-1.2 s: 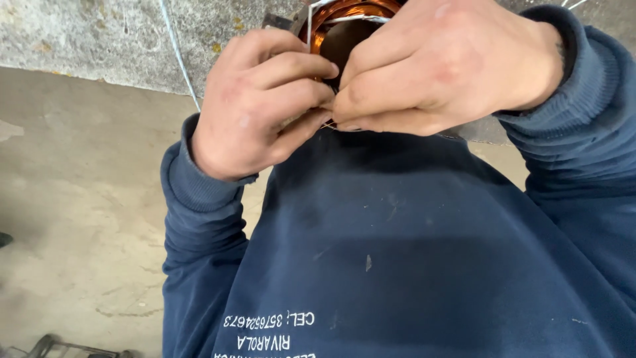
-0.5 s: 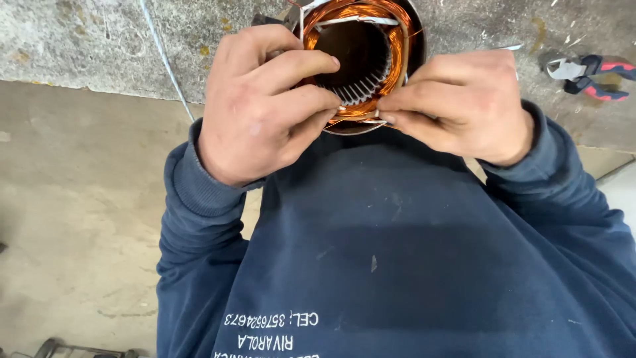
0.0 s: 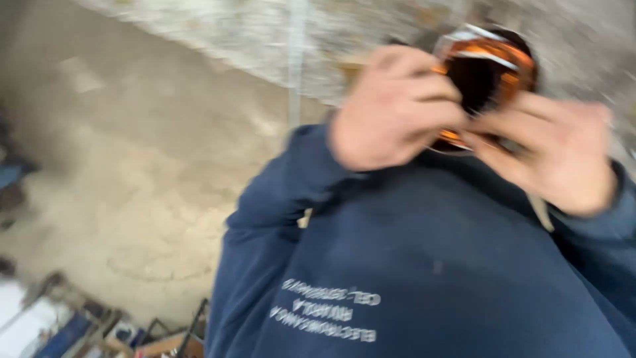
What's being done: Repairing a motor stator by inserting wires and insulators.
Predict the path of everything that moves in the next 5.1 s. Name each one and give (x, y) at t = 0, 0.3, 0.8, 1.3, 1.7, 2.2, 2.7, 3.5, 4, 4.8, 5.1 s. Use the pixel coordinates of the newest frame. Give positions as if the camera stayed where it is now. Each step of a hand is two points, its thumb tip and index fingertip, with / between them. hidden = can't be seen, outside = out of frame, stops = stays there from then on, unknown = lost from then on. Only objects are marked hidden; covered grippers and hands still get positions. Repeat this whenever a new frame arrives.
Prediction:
thin copper lead wires: (453, 139) (459, 139) (446, 132) (449, 130) (449, 133) (360, 134) (411, 136) (418, 124) (376, 148) (423, 126) (442, 126)
left hand: (440, 127)/(455, 119) (451, 125)/(450, 122) (428, 126)/(421, 124) (422, 124)/(436, 118) (414, 142)/(431, 128) (418, 156)/(431, 148) (397, 129)/(397, 88) (456, 168)/(457, 144) (390, 108)/(406, 100) (420, 127)/(432, 118) (413, 126)/(427, 117)
right hand: (471, 138)/(477, 124) (477, 137)/(481, 120) (457, 139)/(466, 122) (460, 136)/(466, 127) (466, 128)/(476, 115) (428, 117)/(454, 94) (444, 172)/(456, 146) (451, 134)/(452, 116) (433, 145)/(459, 123) (468, 133)/(450, 114) (456, 145)/(469, 116)

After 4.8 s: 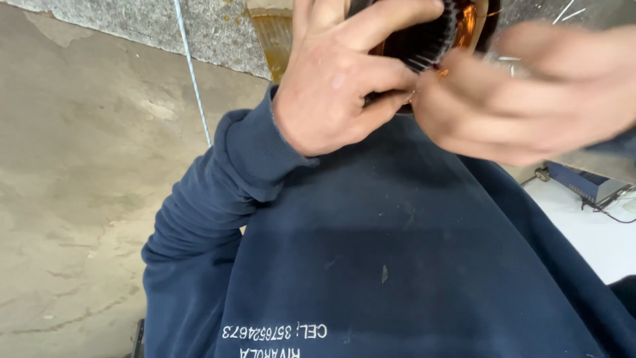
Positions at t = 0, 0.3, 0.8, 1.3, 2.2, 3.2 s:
thin copper lead wires: (412, 97) (436, 96) (418, 92) (447, 112) (440, 93) (433, 93)
right hand: (461, 102)/(445, 80) (447, 116)/(460, 79) (471, 98)/(448, 74) (454, 104)/(459, 85) (463, 103)/(455, 94) (473, 105)/(476, 87)

